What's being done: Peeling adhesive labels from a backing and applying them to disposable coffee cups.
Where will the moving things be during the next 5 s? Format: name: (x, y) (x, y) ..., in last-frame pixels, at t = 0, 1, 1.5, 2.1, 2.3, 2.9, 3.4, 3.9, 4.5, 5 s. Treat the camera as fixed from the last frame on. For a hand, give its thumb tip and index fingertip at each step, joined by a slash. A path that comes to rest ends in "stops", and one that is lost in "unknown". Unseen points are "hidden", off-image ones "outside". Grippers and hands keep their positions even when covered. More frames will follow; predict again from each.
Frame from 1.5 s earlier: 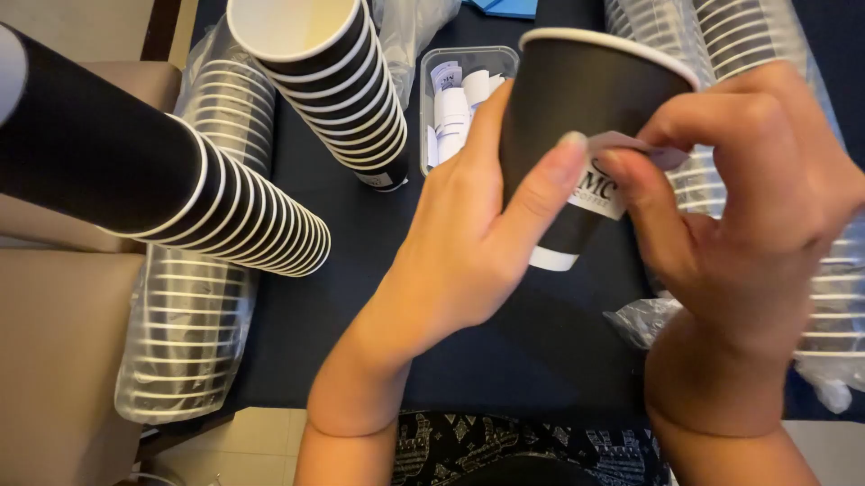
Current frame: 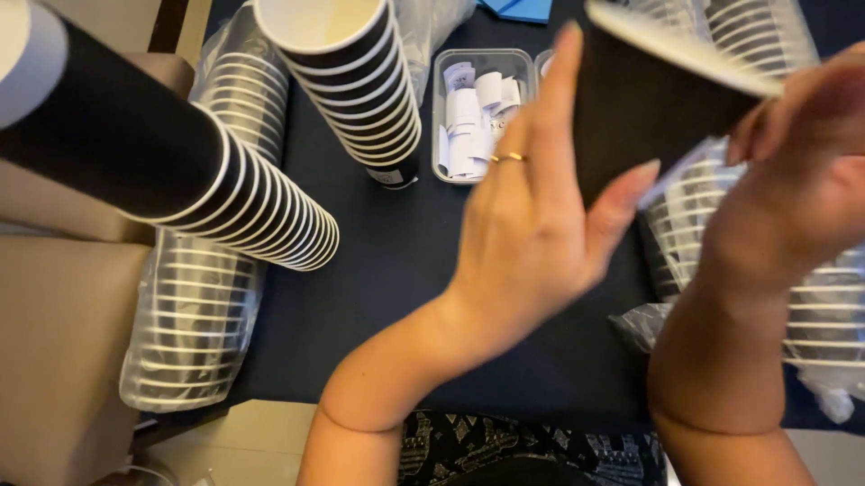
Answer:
black paper cup: (655, 108) (316, 21) (308, 6) stops
white MC Coffee label: hidden (495, 144) (487, 126) (598, 105) (622, 122) (587, 99) (586, 111) (589, 117) (590, 119) (594, 123)
left hand: (649, 176)/(564, 55) (376, 8)/outside (354, 27)/outside (594, 138)/(605, 91) (580, 155)/(615, 142) (587, 151)/(567, 88) (595, 175)/(571, 100) (594, 181)/(569, 109) (594, 183)/(569, 111) (599, 189)/(573, 114)
right hand: (852, 78)/(798, 87) (483, 159)/(479, 128) (491, 105)/(480, 97) (629, 91)/(658, 77) (645, 90)/(648, 75) (623, 142)/(635, 124) (638, 173)/(650, 152) (640, 174)/(652, 163) (640, 179)/(654, 166) (649, 186)/(658, 173)

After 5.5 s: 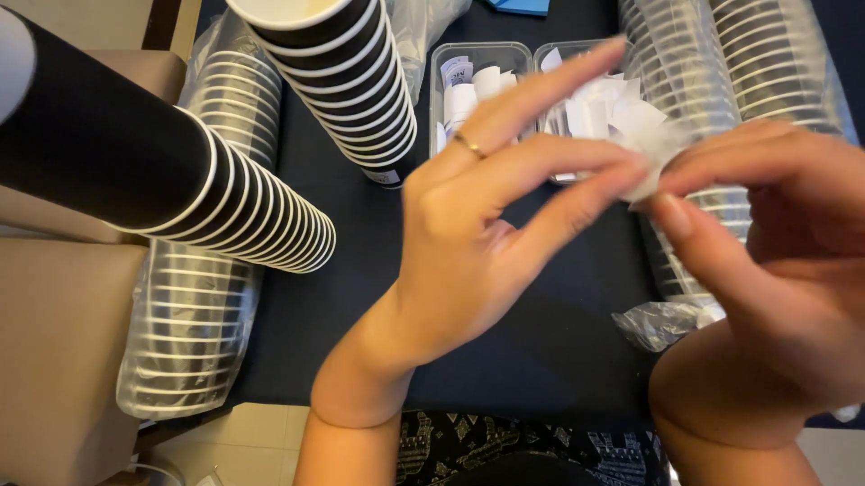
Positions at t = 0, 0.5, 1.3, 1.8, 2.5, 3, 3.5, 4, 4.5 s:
black paper cup: (92, 135) (92, 135) (92, 135) (327, 167) (502, 191) (528, 241) (523, 252) (535, 243) (532, 254)
white MC Coffee label: (651, 151) (595, 69) (525, 183) (547, 238) (564, 282) (596, 226) (602, 265) (619, 245) (551, 268)
left hand: (621, 176)/(626, 156) (573, 117)/(528, 54) (269, 258)/outside (231, 192)/outside (510, 212)/(505, 173) (494, 225)/(521, 202) (499, 251)/(499, 209) (492, 236)/(517, 218) (514, 243)/(512, 213)
right hand: (666, 198)/(676, 177) (644, 87)/(655, 119) (564, 173)/(614, 152) unknown

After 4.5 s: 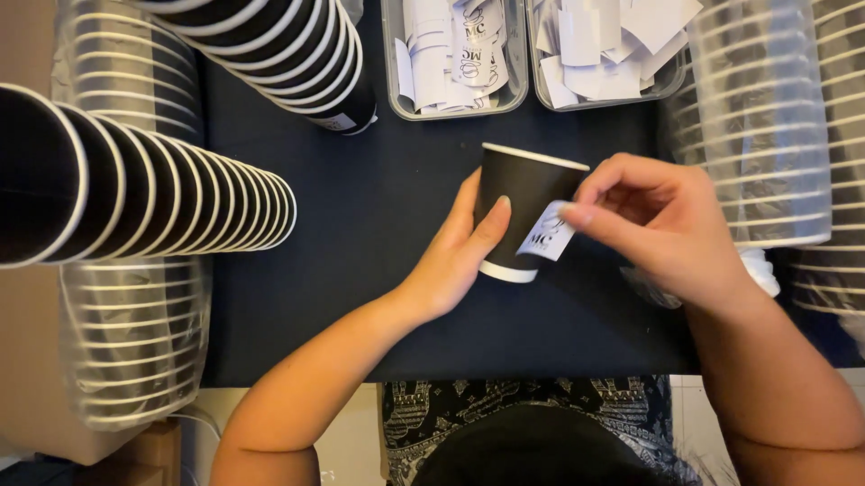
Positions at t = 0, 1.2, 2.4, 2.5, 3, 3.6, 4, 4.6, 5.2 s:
black paper cup: (524, 211) (535, 223) (511, 200) (492, 185) (369, 162) (357, 174) stops
white MC Coffee label: (549, 231) (543, 237) (520, 228) (511, 230) hidden hidden hidden hidden hidden
left hand: (500, 204)/(498, 157) (512, 223)/(506, 170) (488, 261)/(456, 145) (519, 240)/(433, 138) (420, 185)/(322, 140) (244, 350)/(153, 357) (102, 373)/outside (199, 227)/(36, 211) (219, 267)/(72, 236)
right hand: (565, 213)/(581, 216) (541, 217)/(597, 217) (611, 182)/(607, 202) (607, 185)/(593, 180) (548, 198)/(547, 189) (484, 59)/(461, 47) (474, 60)/(471, 46) (260, 52)/(261, 88) unknown

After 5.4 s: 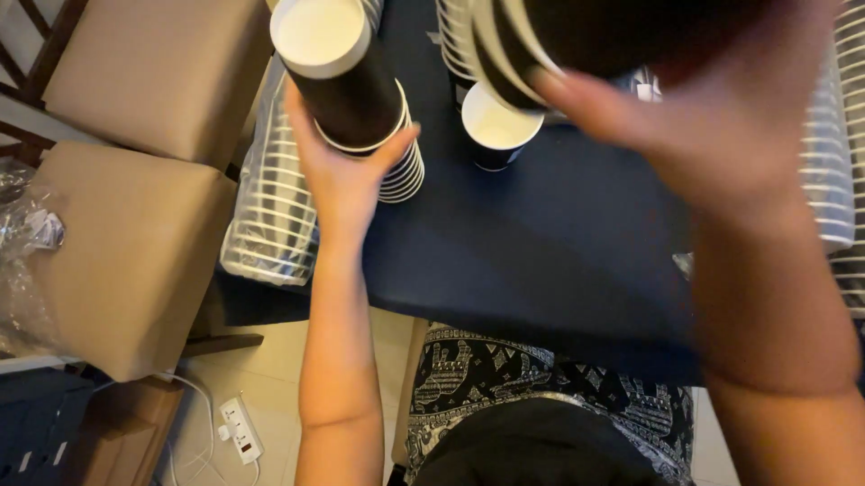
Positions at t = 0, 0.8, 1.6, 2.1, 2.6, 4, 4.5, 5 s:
black paper cup: hidden (638, 153) (626, 211) (626, 157) (615, 157) stops
black paper cup: hidden (563, 180) (541, 189) stops
black paper cup: hidden (477, 206) (499, 257) (468, 209) (463, 204) stops
white MC Coffee label: hidden hidden (751, 108) (717, 106) (724, 149) (668, 198) (654, 191) (656, 195)
left hand: (412, 130)/(309, 77) (514, 247)/(455, 188) (525, 300)/(495, 212) (504, 241)/(439, 184) (647, 248)/(657, 217) (684, 201)/(679, 174) (683, 195)/(684, 182) (686, 200)/(685, 183)

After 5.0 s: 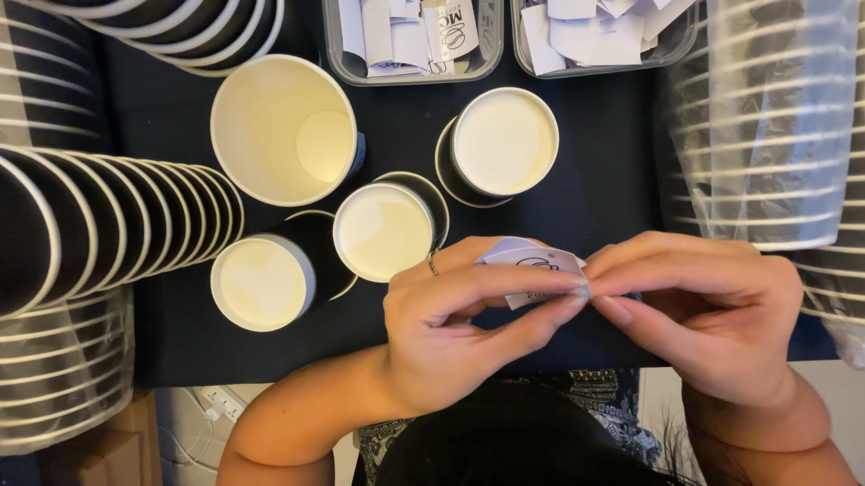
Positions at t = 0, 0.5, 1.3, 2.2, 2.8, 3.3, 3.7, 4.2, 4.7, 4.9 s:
black paper cup: (499, 146) (499, 146) (499, 146) (499, 146) (499, 146) (499, 146) (568, 121) (574, 207) (596, 170) (553, 172)
white MC Coffee label: (538, 270) (537, 268) (604, 243) (588, 278) (577, 325) (594, 90) (787, 241) (601, 453) (765, 249) (699, 232)
white MC Coffee label: hidden hidden (459, 308) (418, 358) (473, 430) (581, 282) (518, 262) stops
left hand: (577, 300)/(572, 281) (575, 300)/(566, 271) (560, 324)/(553, 296) (512, 365)/(507, 336) (523, 394)/(509, 380) (553, 297)/(593, 289) (568, 285)/(558, 242) (539, 344)/(570, 230) (542, 302)/(525, 172) (541, 294)/(512, 170)
right hand: (602, 300)/(590, 293) (602, 294)/(594, 290) (656, 272)/(665, 263) (653, 296)/(654, 271) (679, 269)/(603, 238) (565, 203)/(643, 99) (561, 265)/(718, 180) (638, 426)/(653, 473) (556, 276)/(792, 303) (531, 292)/(726, 264)

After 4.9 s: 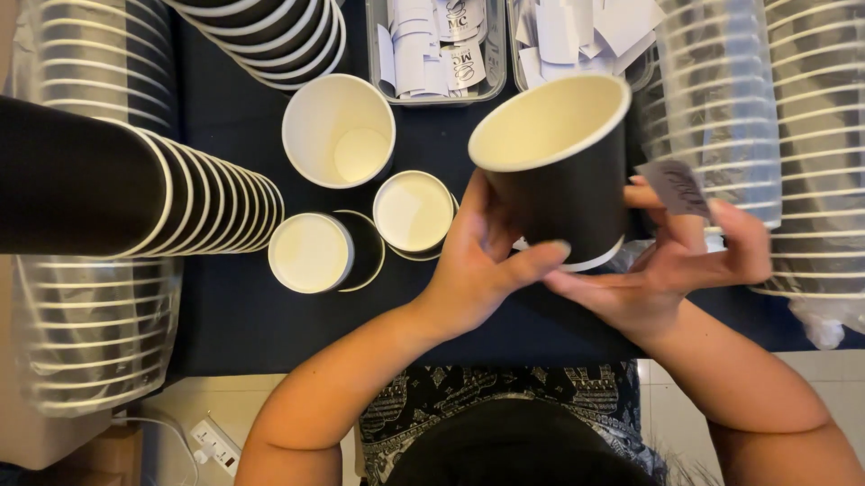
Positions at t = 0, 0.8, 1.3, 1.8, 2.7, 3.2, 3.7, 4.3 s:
black paper cup: (557, 173) (567, 204) (564, 202) (568, 206) (596, 230) (584, 214) (614, 129) (343, 96)
white MC Coffee label: (674, 188) (608, 234) (588, 233) (579, 233) (612, 239) (594, 236) (596, 204) (363, 149)
left hand: (555, 249)/(526, 160) (535, 208)/(521, 141) (577, 247)/(521, 139) (575, 238)/(533, 146) (587, 255)/(566, 169) (563, 255)/(537, 149) (557, 279)/(505, 147) (580, 246)/(592, 196)
right hand: (545, 256)/(696, 207) (627, 211)/(622, 210) (610, 212)/(605, 209) (606, 205)/(598, 195) (596, 230)/(816, 189) (642, 228)/(757, 114) (629, 179)/(701, 42) (392, 116)/outside

